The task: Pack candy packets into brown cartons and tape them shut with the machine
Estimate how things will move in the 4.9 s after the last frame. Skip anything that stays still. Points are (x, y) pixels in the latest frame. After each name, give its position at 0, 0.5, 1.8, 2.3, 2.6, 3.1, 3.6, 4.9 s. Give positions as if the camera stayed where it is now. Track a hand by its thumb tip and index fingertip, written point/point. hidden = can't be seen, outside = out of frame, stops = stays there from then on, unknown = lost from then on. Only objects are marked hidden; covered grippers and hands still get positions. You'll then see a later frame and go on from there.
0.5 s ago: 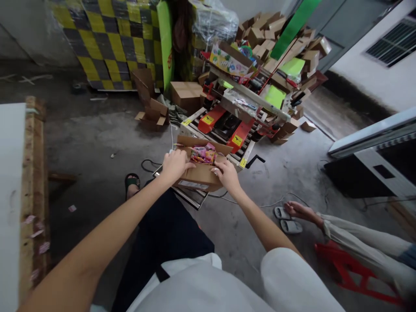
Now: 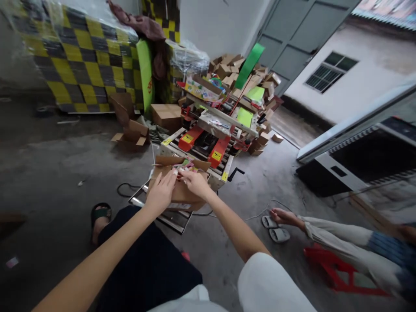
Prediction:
left hand: (172, 186)/(178, 175) (185, 203)/(178, 181) (186, 206)/(179, 180) (181, 196)/(175, 181) (161, 179)/(156, 174) (162, 174)/(159, 168) (159, 166)/(158, 169) (178, 185)/(175, 163)
right hand: (184, 178)/(175, 171) (184, 182)/(178, 186) (186, 163)/(182, 158) (185, 187)/(182, 176) (187, 180)/(186, 173) (189, 171)/(189, 160) (181, 167)/(185, 166) (184, 179)/(177, 168)

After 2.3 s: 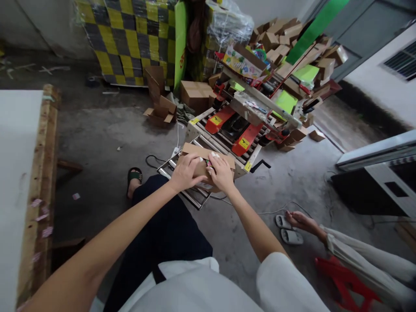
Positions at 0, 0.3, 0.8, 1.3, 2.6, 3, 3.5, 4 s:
brown carton of candy packets: (205, 167) (204, 168) (204, 166) (206, 164) (207, 167) (205, 167) (210, 166) (218, 169)
left hand: (205, 175)/(201, 158) (188, 155)/(183, 149) (189, 150)/(186, 144) (187, 142)/(186, 145) (203, 164)/(203, 141) (196, 181)/(204, 150) (206, 180)/(203, 151) (209, 174)/(211, 166)
right hand: (210, 167)/(208, 156) (213, 161)/(212, 154) (215, 152)/(217, 141) (208, 147)/(211, 147) (209, 159)/(203, 147) (208, 158)/(205, 147) (208, 168)/(213, 154) (214, 167)/(220, 152)

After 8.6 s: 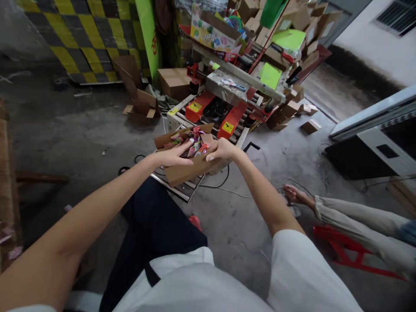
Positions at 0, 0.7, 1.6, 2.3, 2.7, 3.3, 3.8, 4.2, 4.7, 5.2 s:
brown carton of candy packets: (192, 156) (185, 153) (188, 152) (189, 155) (189, 154) (190, 158) (188, 157) (190, 165) (195, 159) (193, 167)
left hand: (193, 163)/(191, 141) (194, 163)/(193, 150) (193, 164)/(186, 152) (192, 164)/(185, 151) (192, 164)/(187, 149) (190, 162)/(183, 148) (188, 162)/(186, 149) (185, 187)/(184, 154) (197, 182)/(189, 151) (187, 136)/(194, 145)
right hand: (204, 160)/(207, 155) (197, 151)/(194, 139) (187, 143)/(187, 143) (182, 141)/(184, 122) (185, 139)/(187, 127) (191, 143)/(193, 143) (196, 145)/(199, 134) (193, 162)/(199, 146) (208, 155)/(226, 148) (197, 154)/(214, 142)

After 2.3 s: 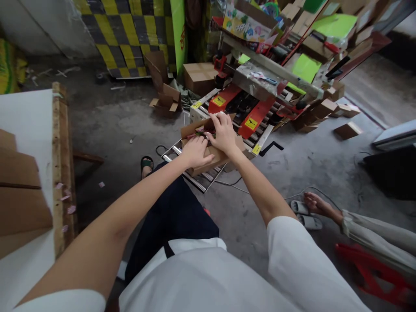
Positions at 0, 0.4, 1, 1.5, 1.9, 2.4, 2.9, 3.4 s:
brown carton of candy packets: (211, 146) (211, 145) (211, 149) (209, 148) (211, 156) (216, 150) (213, 158) (215, 159)
left hand: (213, 155)/(207, 142) (213, 155)/(209, 140) (211, 153)/(206, 139) (210, 153)/(208, 140) (205, 177)/(206, 144) (216, 173)/(211, 142) (211, 127)/(217, 137) (218, 133)/(218, 138)
right hand: (206, 131)/(210, 113) (209, 130)/(211, 118) (215, 134)/(215, 135) (219, 137)/(221, 126) (214, 153)/(221, 139) (230, 148)/(249, 143) (219, 147)/(236, 136) (214, 152)/(212, 153)

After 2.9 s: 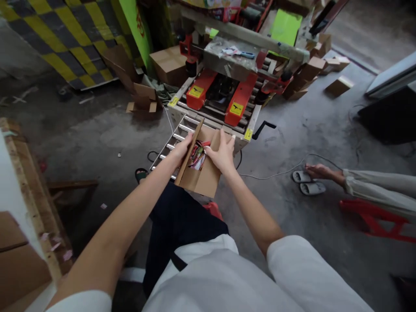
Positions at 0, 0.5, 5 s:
left hand: (191, 129)/(201, 136) (201, 134)/(204, 137) (176, 148)/(160, 128)
right hand: (206, 146)/(222, 129) (202, 154)/(200, 155) (193, 131)/(199, 134)

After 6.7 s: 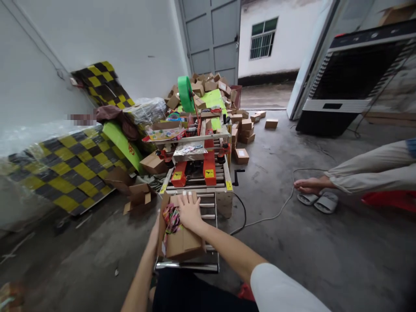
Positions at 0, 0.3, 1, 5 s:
right hand: (179, 209)/(178, 197) (178, 212)/(174, 204) (181, 211)/(178, 199) (195, 191)/(193, 189)

